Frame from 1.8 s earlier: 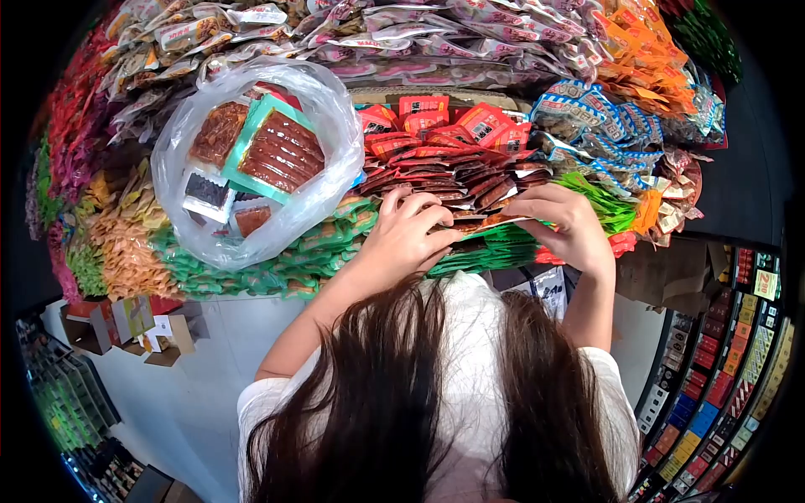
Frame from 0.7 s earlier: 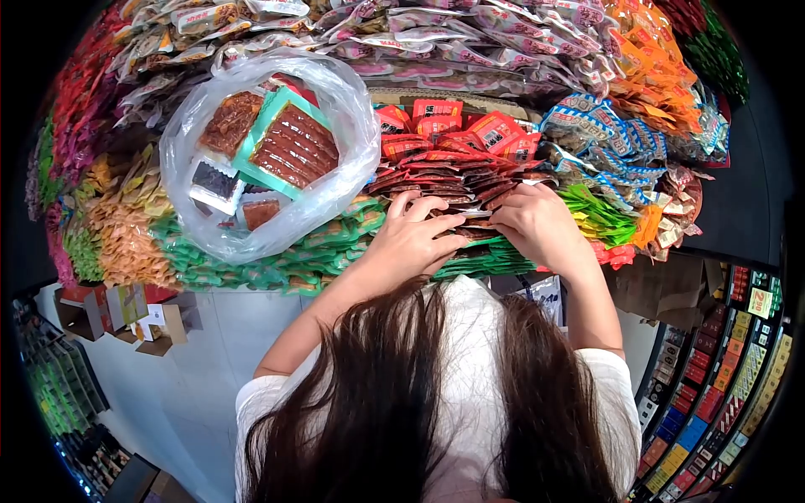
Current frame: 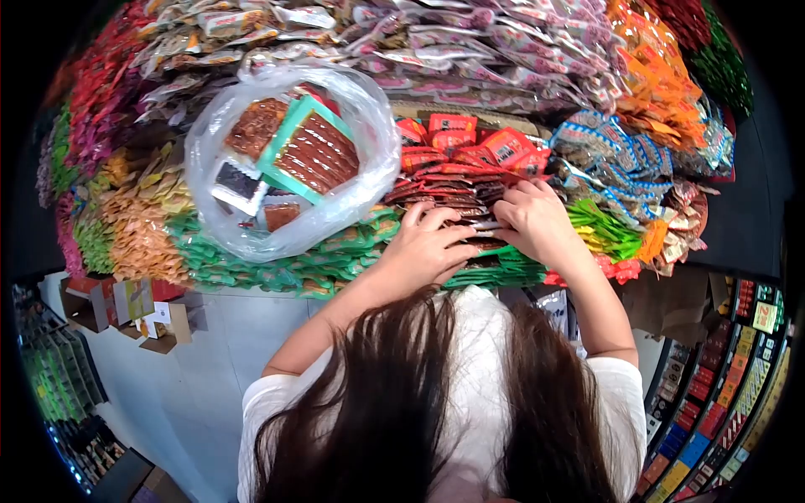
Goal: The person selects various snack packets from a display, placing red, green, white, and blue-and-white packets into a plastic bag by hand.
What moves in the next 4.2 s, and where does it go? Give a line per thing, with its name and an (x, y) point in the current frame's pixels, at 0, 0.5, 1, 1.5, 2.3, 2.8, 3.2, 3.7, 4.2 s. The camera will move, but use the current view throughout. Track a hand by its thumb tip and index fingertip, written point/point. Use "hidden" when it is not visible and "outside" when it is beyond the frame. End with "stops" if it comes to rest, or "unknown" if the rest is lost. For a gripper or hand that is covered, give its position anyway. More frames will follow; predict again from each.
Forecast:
green-edged snack packet: (312, 150) (312, 150) (293, 151) (289, 138) (568, 222) (521, 273) (498, 261) (471, 266) (466, 261)
left hand: (458, 263)/(473, 252) (385, 262)/(399, 245) (303, 251)/(297, 233) (308, 250)/(301, 224) (391, 282)/(397, 279) (456, 269)/(468, 256) (451, 257)/(467, 251) stops
right hand: (501, 232)/(510, 220) (475, 218)/(487, 196) (286, 187)/(293, 100) (302, 157)/(303, 117) (590, 238)/(601, 205) (549, 281)/(556, 273) (526, 270)/(522, 260) (501, 273)/(492, 267) (491, 277)/(481, 266)

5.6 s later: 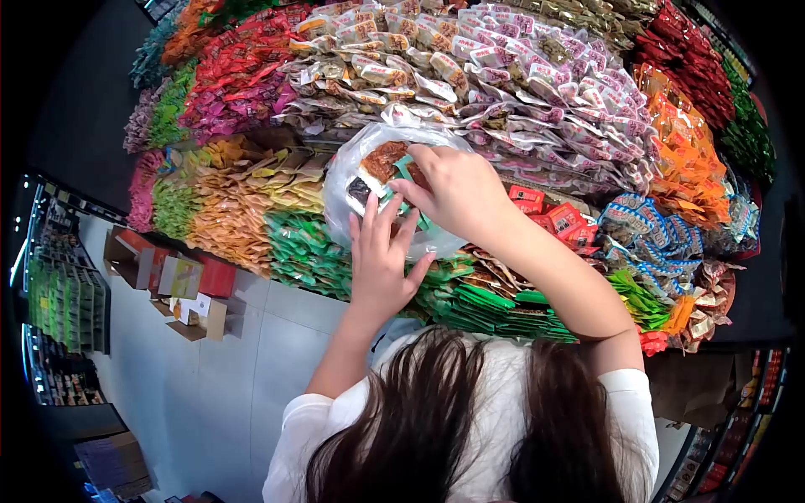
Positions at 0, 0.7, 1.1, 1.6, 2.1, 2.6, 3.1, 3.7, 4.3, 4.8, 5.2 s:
green-edged snack packet: (413, 174) (410, 184) (534, 186) (620, 262) (579, 301) (540, 313) (531, 308) (530, 305) stops
left hand: (428, 255)/(415, 213) (423, 260)/(422, 215) (433, 263)/(429, 213) (516, 303)/(527, 292) (513, 308)/(525, 302) (515, 296)/(526, 296) stops
right hand: (399, 187)/(418, 163) (436, 187)/(423, 162) (560, 188)/(563, 146) (626, 279)/(628, 257) (605, 296)/(605, 278) (566, 319)/(554, 302) (555, 314)/(551, 300) (548, 308)/(548, 306) stops

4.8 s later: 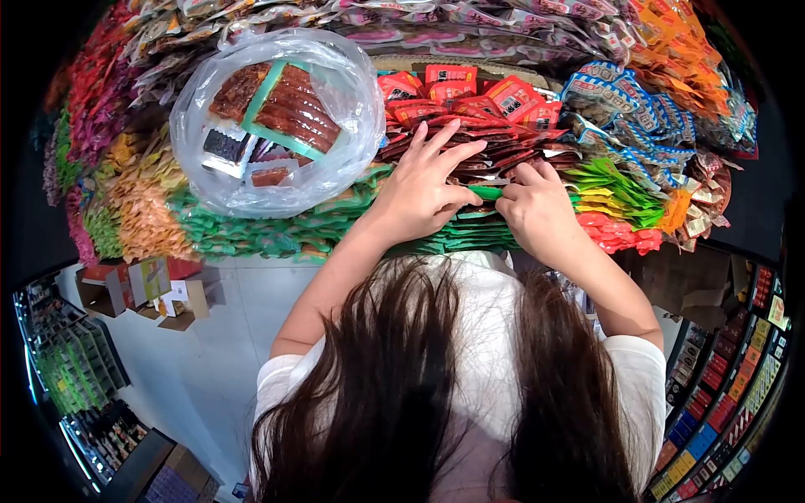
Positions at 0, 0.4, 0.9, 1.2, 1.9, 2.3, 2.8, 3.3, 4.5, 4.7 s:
green-edged snack packet: (293, 111) (293, 111) (293, 111) (293, 111) (270, 103) (293, 66) (451, 50) (525, 208) (497, 211) (494, 211)
left hand: (463, 205)/(476, 203) (461, 203)/(475, 202) (461, 204)/(471, 203) (461, 205)/(475, 202) (474, 205)/(480, 187) (467, 199)/(479, 179) (463, 203)/(473, 185) (464, 198)/(462, 189) stops
right hand: (511, 214)/(513, 212) (505, 218)/(505, 213) (512, 223)/(517, 222) (512, 223)/(519, 220) (266, 132)/(295, 93) (292, 99)/(284, 58) (485, 60)/(481, 18) (546, 218)/(562, 205) (514, 222)/(512, 207) (513, 223)/(517, 212)

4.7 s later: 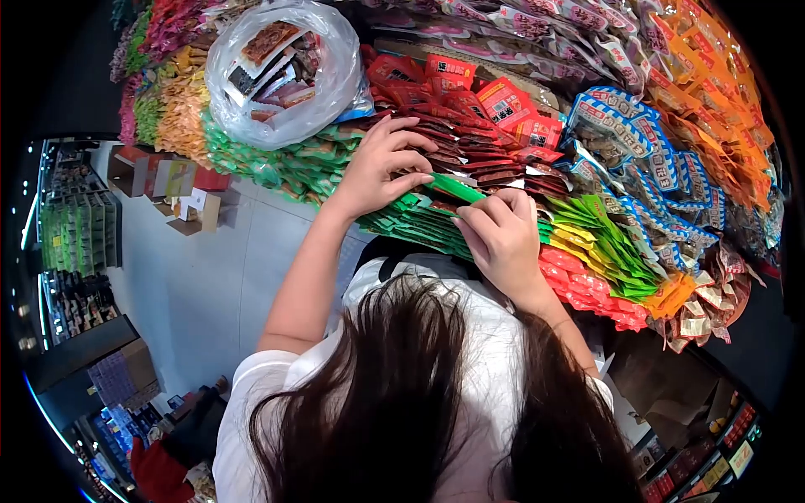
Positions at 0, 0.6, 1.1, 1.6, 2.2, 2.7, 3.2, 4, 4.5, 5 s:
left hand: (426, 182)/(424, 171) (425, 183)/(423, 172) (422, 181)/(421, 173) (420, 180)/(419, 173) (418, 180)/(420, 172) (415, 178)/(416, 172) (381, 183)/(386, 163) (427, 188)/(430, 179) (425, 192)/(427, 185) unknown
right hand: (461, 224)/(466, 213) (464, 223)/(464, 212) (461, 205)/(462, 207) (458, 210)/(462, 215) (459, 214)/(459, 210) (462, 211)/(467, 213) (457, 217)/(462, 211) (450, 220)/(453, 213) (456, 221)/(456, 219) (246, 170)/(248, 171)

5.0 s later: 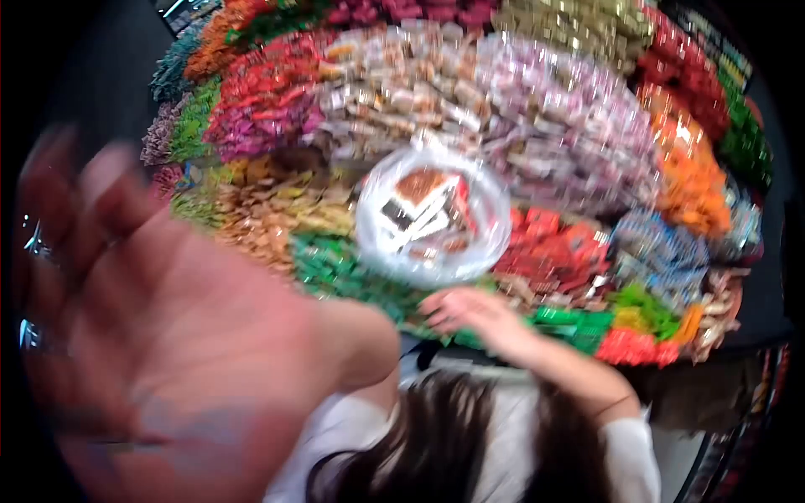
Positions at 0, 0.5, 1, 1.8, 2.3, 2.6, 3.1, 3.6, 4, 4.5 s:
white-edged brown snack packet: (420, 185) (420, 185) (420, 185) (420, 185) (410, 180) (413, 165) (545, 209) (616, 290) (617, 288) (624, 281)
right hand: (446, 299)/(424, 302) (356, 323)/(341, 326) (329, 327)/(317, 311) (362, 333)/(349, 315) (401, 204)/(415, 178) (424, 207)/(423, 186) (554, 217)/(547, 192) (622, 294)/(623, 280) (620, 292)/(620, 279) (628, 285)/(628, 272)

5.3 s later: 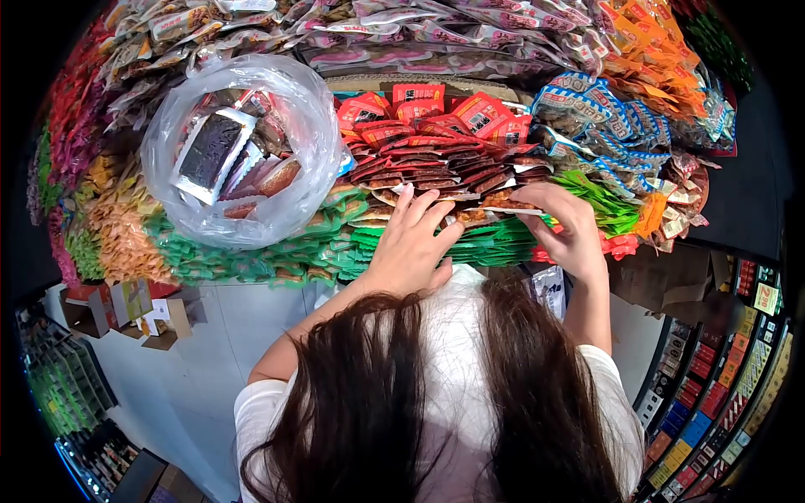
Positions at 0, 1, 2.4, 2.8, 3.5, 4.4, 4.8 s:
white-edged brown snack packet: (508, 205) (482, 210) hidden hidden hidden hidden hidden
white-edged black snack packet: (213, 151) (213, 151) (213, 151) (213, 151) (221, 167) (478, 288) hidden
left hand: (446, 261)/(457, 226) (435, 260)/(459, 225) (437, 266)/(455, 222) (230, 213)/(225, 187) (192, 183)/(189, 148) (476, 298)/(470, 279) (464, 308)/(443, 215)
right hand: (528, 217)/(517, 196) (505, 213)/(507, 211) (486, 204)/(496, 205) (485, 208)/(487, 205) (498, 238)/(496, 225) (496, 299)/(503, 259) (517, 285)/(516, 250)

